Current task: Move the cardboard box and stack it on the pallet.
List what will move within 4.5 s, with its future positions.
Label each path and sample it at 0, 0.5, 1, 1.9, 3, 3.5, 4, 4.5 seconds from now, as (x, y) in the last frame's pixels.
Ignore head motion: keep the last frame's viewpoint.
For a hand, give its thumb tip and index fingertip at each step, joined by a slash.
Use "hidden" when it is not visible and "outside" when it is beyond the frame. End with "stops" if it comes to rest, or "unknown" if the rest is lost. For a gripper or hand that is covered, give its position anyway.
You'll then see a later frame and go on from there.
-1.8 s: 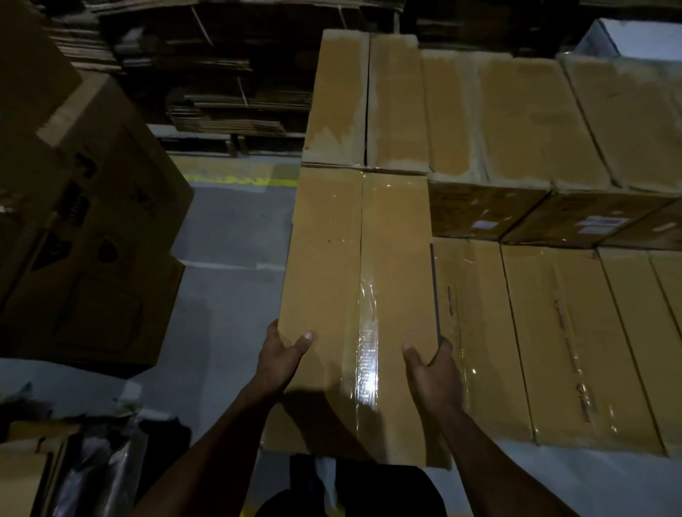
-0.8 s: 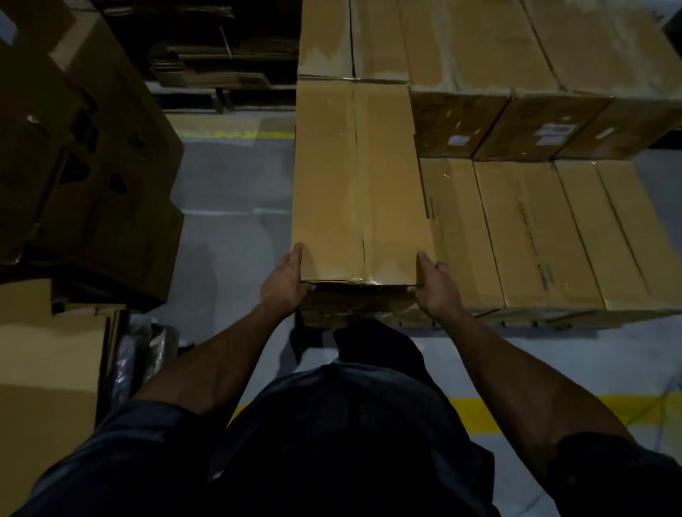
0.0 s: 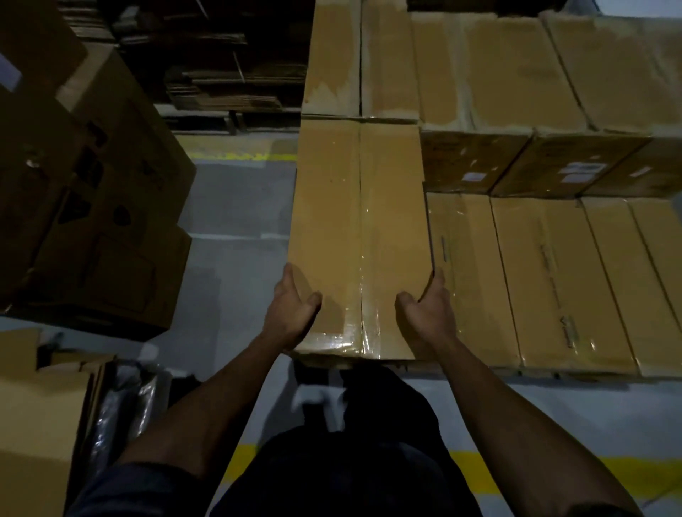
left hand: (321, 293)/(293, 267) (324, 242)/(297, 235) (325, 236)/(295, 232) (322, 259)/(288, 249) (311, 346)/(290, 303) (319, 390)/(303, 367) (478, 488)/(459, 455) outside
right hand: (404, 290)/(441, 267) (397, 241)/(430, 238) (396, 238)/(429, 235) (403, 267)/(438, 247) (421, 353)/(429, 310) (458, 424)/(474, 399) outside/(610, 500) outside

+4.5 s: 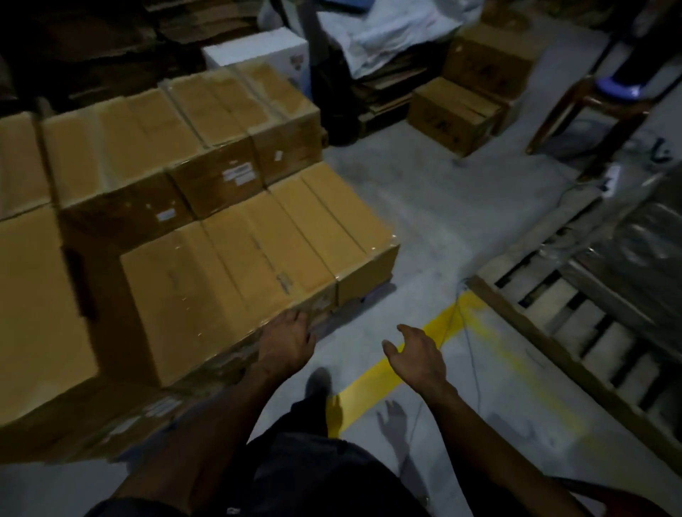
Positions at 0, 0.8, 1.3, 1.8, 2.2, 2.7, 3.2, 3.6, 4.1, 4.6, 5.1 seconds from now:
cardboard box with red mark on tape: (492, 60) (492, 60) (492, 60) (492, 60) (492, 60) (492, 60) (492, 60) (492, 60) (497, 63) (512, 40) (540, 18)
left hand: (313, 331)/(304, 317) (457, 153)/(448, 149) (485, 102)/(474, 100) (506, 58)/(497, 58) (524, 47)/(512, 48) (534, 24)/(520, 28) (519, 12)/(506, 24) (500, 32)/(493, 44) (498, 40)/(487, 51) (519, 18)/(507, 21) outside
right hand: (384, 339)/(400, 323) (502, 164)/(511, 164) (533, 97)/(537, 97) (550, 49)/(552, 63) (560, 45)/(561, 56) (562, 18)/(561, 23) (537, 7)/(536, 6) (511, 29)/(511, 27) (502, 38)/(501, 32) (523, 12)/(519, 3) outside

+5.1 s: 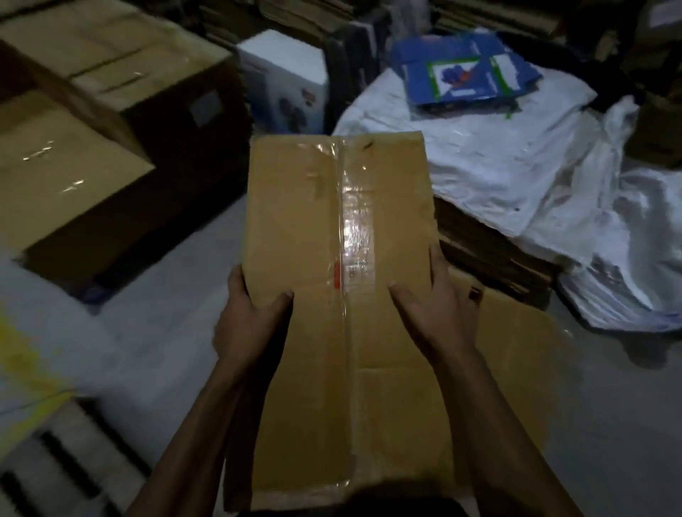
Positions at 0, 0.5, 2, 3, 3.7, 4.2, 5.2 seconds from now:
cardboard box with red mark on tape: (344, 309) (115, 254) outside outside outside outside outside
left hand: (291, 288)/(252, 262) outside outside outside outside outside outside
right hand: (394, 280)/(439, 240) (126, 203)/(160, 150) outside outside outside outside outside

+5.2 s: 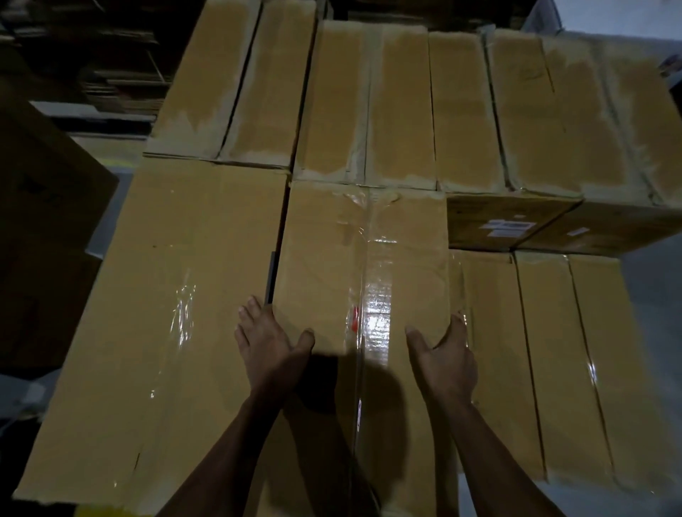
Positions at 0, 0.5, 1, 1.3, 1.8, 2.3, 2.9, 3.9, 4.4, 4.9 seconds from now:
cardboard box with red mark on tape: (360, 346) (358, 337) (357, 329) (359, 327) (358, 318) (355, 326) (355, 331) (354, 331) (355, 326) (359, 323)
left hand: (310, 331)/(266, 302) (309, 318)/(254, 294) (314, 326)/(285, 301) (312, 328)/(287, 309) (280, 392)/(282, 345) outside/(264, 455) (236, 514)/(263, 456) (274, 512)/(266, 482) (290, 508)/(248, 485) (287, 489)/(249, 478)
right hand: (410, 327)/(453, 315) (411, 323)/(450, 310) (404, 311)/(441, 299) (401, 307)/(433, 298) (392, 414)/(429, 372) (385, 506)/(423, 420) (407, 497)/(424, 432) (412, 480)/(452, 454) (423, 475)/(426, 467) (430, 476)/(434, 466)

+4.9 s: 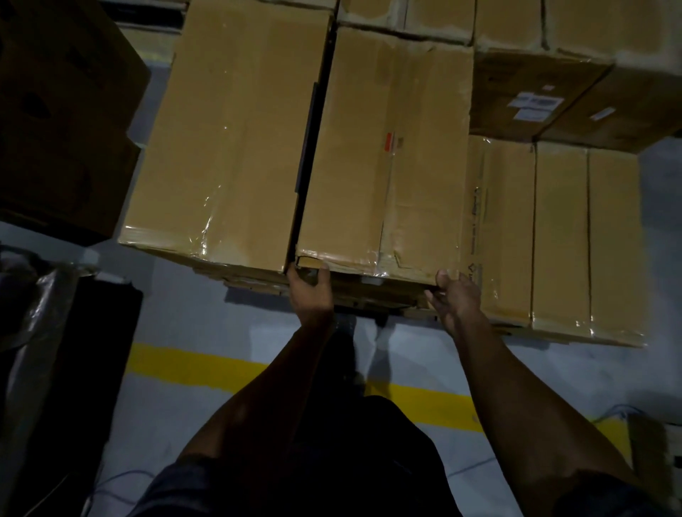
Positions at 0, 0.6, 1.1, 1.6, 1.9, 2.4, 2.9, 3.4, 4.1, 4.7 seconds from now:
cardboard box with red mark on tape: (390, 155) (386, 156) (385, 157) (385, 161) (385, 161) (382, 169) stops
left hand: (324, 263)/(292, 263) (322, 265)/(289, 264) (322, 266)/(298, 267) (300, 276)/(305, 238) (297, 269)/(304, 234) (316, 271)/(311, 254) (475, 324)/(474, 296) (636, 323)/(636, 302) outside outside
right hand: (438, 274)/(442, 269) (433, 274)/(435, 272) (432, 271)/(438, 270) (414, 287)/(424, 259) (420, 291)/(421, 267) (420, 293)/(429, 278) (533, 367)/(543, 346) outside outside outside

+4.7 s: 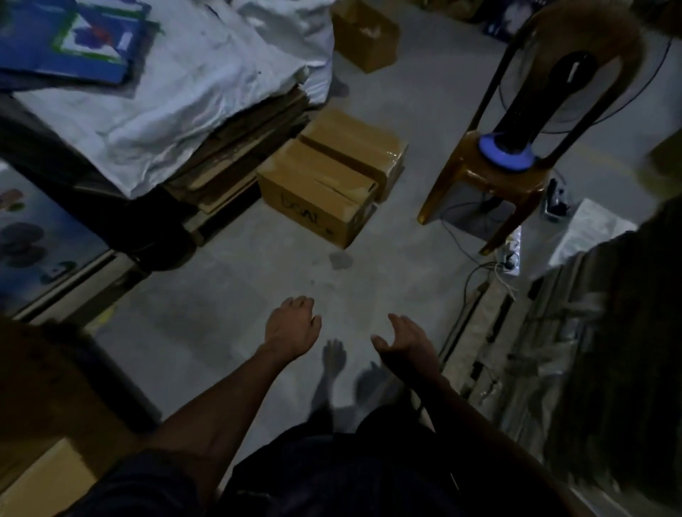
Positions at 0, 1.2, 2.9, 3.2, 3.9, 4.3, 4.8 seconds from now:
cardboard box with brown tape: (317, 192) (317, 192) (325, 186) (320, 167) (275, 200) (230, 300) outside
left hand: (316, 314)/(308, 298) (340, 131)/(328, 142) (317, 178)/(320, 193) (312, 160)/(315, 175) (314, 191)/(299, 227) (297, 288)/(309, 352) outside
right hand: (371, 335)/(393, 322) (376, 100)/(376, 98) unknown

